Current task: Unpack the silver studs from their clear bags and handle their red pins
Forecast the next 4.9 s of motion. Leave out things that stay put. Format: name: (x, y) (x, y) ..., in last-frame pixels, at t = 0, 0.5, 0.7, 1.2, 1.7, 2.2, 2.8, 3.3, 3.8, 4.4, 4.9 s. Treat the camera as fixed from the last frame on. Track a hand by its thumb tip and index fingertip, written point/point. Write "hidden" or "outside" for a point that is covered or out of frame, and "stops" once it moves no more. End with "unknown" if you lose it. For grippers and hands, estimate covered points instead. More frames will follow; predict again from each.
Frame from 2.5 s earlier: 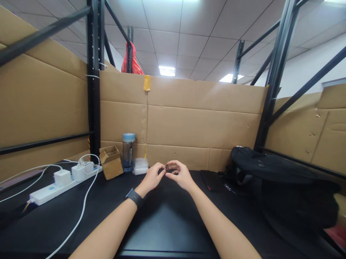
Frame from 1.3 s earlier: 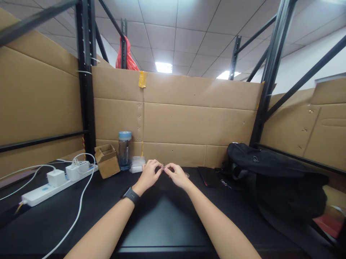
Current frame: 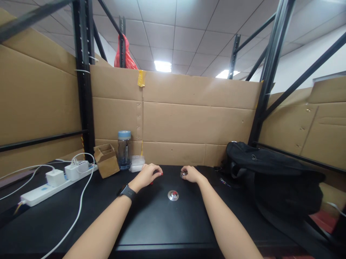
silver stud disc: (184, 174) (184, 174) (184, 175) (184, 174) (167, 166) (164, 166) (164, 168) (169, 184) stops
silver stud disc: hidden hidden hidden hidden hidden hidden hidden hidden (184, 174) (184, 174) (166, 166)
red pin: (161, 173) (161, 169) (162, 170) (163, 170) (162, 167) (162, 166) (163, 168) (169, 181) stops
left hand: (162, 173)/(161, 175) (162, 169)/(162, 171) (163, 170)/(162, 172) (162, 169)/(162, 171) (163, 167)/(163, 169) (161, 167)/(162, 167) (162, 168)/(162, 170) (150, 181)/(151, 179) (152, 179)/(152, 182) (161, 174)/(161, 174) (161, 167)/(161, 168)
right hand: (185, 178)/(181, 173) (185, 178)/(182, 172) (185, 178)/(182, 172) (185, 179)/(183, 171) (168, 173)/(169, 164) (163, 174)/(166, 167) (166, 169)/(165, 173) (171, 177)/(173, 179) (184, 179)/(182, 173) (187, 178)/(184, 171) (166, 173)/(167, 163)

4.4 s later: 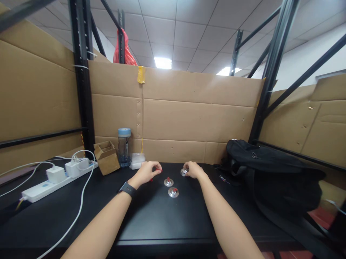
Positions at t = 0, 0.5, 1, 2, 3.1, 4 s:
silver stud disc: (184, 171) (166, 163) (164, 164) (172, 171) (177, 179) (177, 179)
silver stud disc: hidden hidden hidden hidden (185, 171) (166, 163)
red pin: (160, 170) (162, 164) (162, 164) (173, 169) (178, 176) (178, 176)
left hand: (161, 171)/(161, 171) (161, 165)/(161, 166) (162, 164)/(163, 165) (158, 167)/(159, 166) (152, 174)/(152, 174) (163, 166)/(163, 166)
right hand: (187, 176)/(184, 169) (166, 171)/(167, 161) (162, 171)/(165, 162) (174, 168)/(174, 171) (185, 176)/(182, 170) (166, 170)/(167, 159)

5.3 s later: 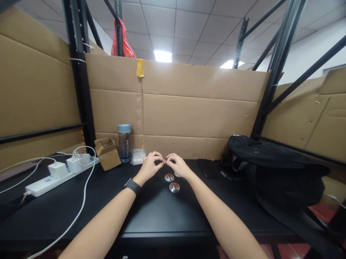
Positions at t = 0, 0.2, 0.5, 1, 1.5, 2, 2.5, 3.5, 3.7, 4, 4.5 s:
silver stud disc: (169, 178) (169, 178) (169, 178) (169, 178) (169, 178) (170, 178) (165, 160) (165, 158) (165, 158) (171, 159) (171, 166)
silver stud disc: (177, 175) (177, 175) (177, 175) (177, 175) (177, 175) (177, 174) (172, 159) (167, 157) (168, 157) (174, 158) (173, 165)
silver stud disc: (165, 160) (169, 167) (181, 177) (182, 182) stops
small clear plastic bag: hidden hidden hidden hidden (160, 161) (162, 164) (164, 168) stops
red pin: (164, 160) (171, 166) (181, 174) (182, 179) stops
left hand: (165, 163)/(164, 163) (158, 163)/(158, 159) (140, 162)/(142, 159) (138, 160)/(139, 162) (160, 163)/(161, 164) (171, 176)/(171, 180) (164, 161)/(164, 163) (163, 158)/(164, 159) (164, 160)/(165, 159) (157, 169)/(161, 161) (161, 164)/(162, 160)
right hand: (167, 161)/(167, 165) (172, 164)/(172, 166) (182, 172)/(184, 174) (183, 167)/(182, 167) (179, 173)/(176, 170) (181, 173)/(178, 173) (174, 160)/(174, 161) (165, 163)/(166, 154) (165, 162)/(166, 154) (170, 163)/(170, 155) (170, 174)/(166, 164)

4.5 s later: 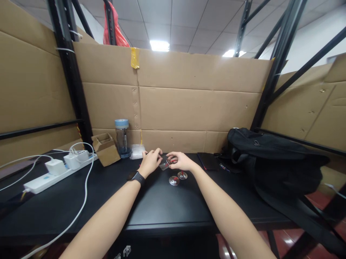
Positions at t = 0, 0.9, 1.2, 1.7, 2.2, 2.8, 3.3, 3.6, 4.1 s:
left hand: (160, 159)/(162, 155) (167, 169)/(167, 165) (169, 170)/(167, 166) (168, 169)/(169, 164) (170, 171)/(170, 167) (169, 171)/(170, 165) (168, 172)/(172, 164) (167, 170)/(170, 161) (163, 164)/(163, 164)
right hand: (170, 169)/(166, 158) (177, 171)/(173, 165) (175, 172)/(174, 167) (174, 171)/(174, 168) (173, 171)/(172, 167) (168, 167)/(173, 163) (171, 165)/(172, 159) (171, 163)/(172, 159) (173, 164)/(173, 164)

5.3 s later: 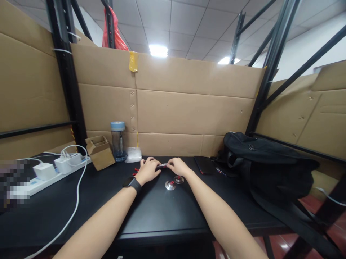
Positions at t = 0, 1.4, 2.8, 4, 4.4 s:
small clear plastic bag: (163, 166) (155, 159) (151, 157) stops
small clear plastic bag: hidden hidden hidden (137, 151) (169, 163)
left hand: (160, 170)/(162, 167) (159, 166)/(158, 165) (143, 171)/(141, 170) (137, 154)/(136, 155) (171, 170)/(171, 172)
right hand: (167, 167)/(167, 167) (179, 162)/(178, 160) (180, 171)/(178, 164) (178, 167)/(178, 162) (182, 182)/(178, 178)

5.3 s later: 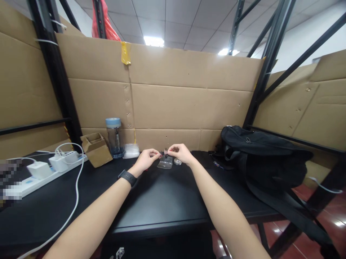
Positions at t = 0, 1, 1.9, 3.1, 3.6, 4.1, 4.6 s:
silver stud disc: (166, 153) (164, 156) (171, 162) (169, 164) (168, 165) hidden hidden
left hand: (162, 154)/(160, 157) (160, 156)/(161, 159) (163, 169)/(163, 167) (164, 171)/(164, 168) (164, 172)/(165, 167) unknown
right hand: (166, 153)/(168, 153) (160, 164)/(159, 154) (174, 165)/(170, 161) (169, 172)/(171, 168) (168, 172)/(167, 168) (165, 171)/(168, 163) (164, 170)/(164, 163)

